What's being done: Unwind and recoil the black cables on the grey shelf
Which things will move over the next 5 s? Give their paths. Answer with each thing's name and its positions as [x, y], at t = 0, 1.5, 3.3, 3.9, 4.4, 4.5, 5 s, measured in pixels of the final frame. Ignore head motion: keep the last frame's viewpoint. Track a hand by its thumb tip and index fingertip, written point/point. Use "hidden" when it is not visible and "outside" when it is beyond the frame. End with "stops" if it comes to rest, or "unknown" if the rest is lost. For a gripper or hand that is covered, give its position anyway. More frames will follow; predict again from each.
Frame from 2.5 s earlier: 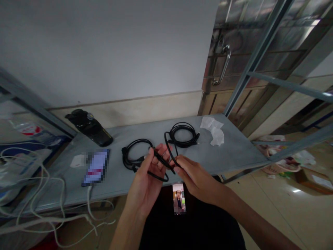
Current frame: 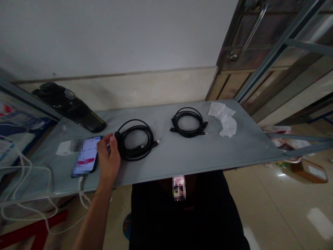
black cable: [188, 121] [195, 103] [175, 105] [174, 123] [172, 132] [162, 132] [135, 149]
left hand: [112, 138]/[113, 135] [186, 108]/[189, 107] [82, 134]/[96, 132] [95, 128]/[103, 126] [122, 136]/[131, 133] [127, 140]/[137, 135] [122, 145]/[129, 137]

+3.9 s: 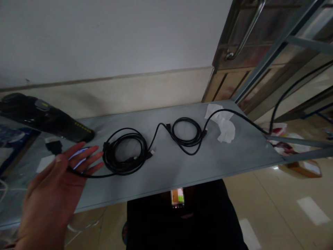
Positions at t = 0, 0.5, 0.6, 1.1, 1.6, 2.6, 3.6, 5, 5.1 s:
black cable: [169, 133] [167, 145] [153, 152] [123, 170] [118, 159] [120, 152] [119, 149] stops
black cable: [186, 131] [186, 131] [186, 131] [186, 131] [186, 131] [186, 131] [187, 131] [172, 142] [171, 142]
left hand: [73, 150]/[84, 146] [109, 154]/[120, 148] [116, 157]/[128, 149] [110, 162]/[117, 153] [99, 150]/[106, 153] [113, 156]/[106, 145] [137, 159]/[132, 146] [157, 146]/[164, 144] [157, 146]/[164, 144]

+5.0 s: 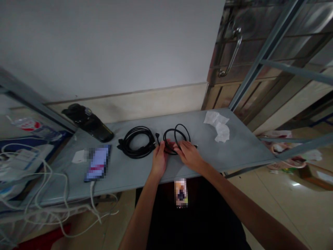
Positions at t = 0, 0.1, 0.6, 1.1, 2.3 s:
black cable: [175, 140] [175, 139] [198, 125] [197, 129] [159, 135]
left hand: [164, 140]/[169, 141] [164, 140]/[169, 141] [163, 141]/[168, 141] [163, 142]/[168, 141] [146, 136]/[148, 138]
right hand: [175, 148]/[176, 148] [180, 142]/[180, 144] unknown

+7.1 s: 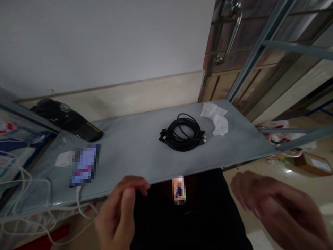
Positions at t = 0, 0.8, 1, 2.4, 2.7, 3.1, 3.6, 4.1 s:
black cable: [183, 132] [183, 132] [183, 132] [184, 107] [181, 102] [181, 71] [106, 8] [132, 150]
left hand: [134, 189]/[142, 182] [149, 147]/[147, 142] [149, 146]/[147, 142] [146, 148]/[146, 146] [145, 148]/[146, 146] [146, 148]/[147, 146] [129, 147]/[142, 142] [129, 148]/[129, 141]
right hand: [265, 212]/[256, 216] [197, 137]/[195, 129] [193, 141]/[193, 130] [184, 93]/[189, 102] [188, 74]/[189, 86] outside/[190, 21] unknown

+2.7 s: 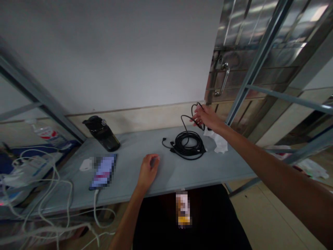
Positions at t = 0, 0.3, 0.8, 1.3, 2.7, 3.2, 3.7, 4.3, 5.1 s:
black cable: [189, 122] [192, 104] [169, 88] [152, 155] [148, 157] [150, 157] [144, 155] [144, 154] [144, 151]
left hand: [158, 158]/[158, 157] [159, 157]/[159, 156] [148, 154]/[155, 153] [146, 156]/[144, 151] [136, 155]/[138, 154] [140, 155]/[138, 153] unknown
right hand: [195, 104]/[195, 112] [198, 68]/[198, 83] [169, 24]/[169, 50] [143, 150]/[148, 156] [153, 156]/[151, 156] [148, 172]/[149, 167] [158, 165]/[153, 163] [160, 161]/[156, 158] [181, 150]/[182, 147]

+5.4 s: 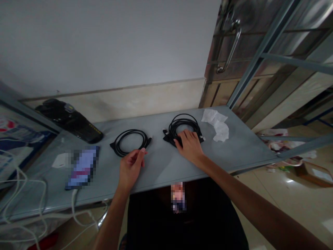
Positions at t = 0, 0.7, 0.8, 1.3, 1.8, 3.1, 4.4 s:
black cable: [183, 128] [183, 127] [184, 125] [189, 87] [162, 148] [174, 181] [171, 217]
left hand: [146, 149]/[148, 155] [145, 148]/[147, 155] [145, 149]/[147, 156] [147, 151]/[147, 159] [161, 183]/[158, 166] [34, 217]/[49, 207] [129, 156]/[136, 148]
right hand: [176, 140]/[178, 138] [178, 134]/[181, 135] [180, 128]/[183, 128] [194, 71]/[195, 86] [172, 153]/[172, 155] unknown

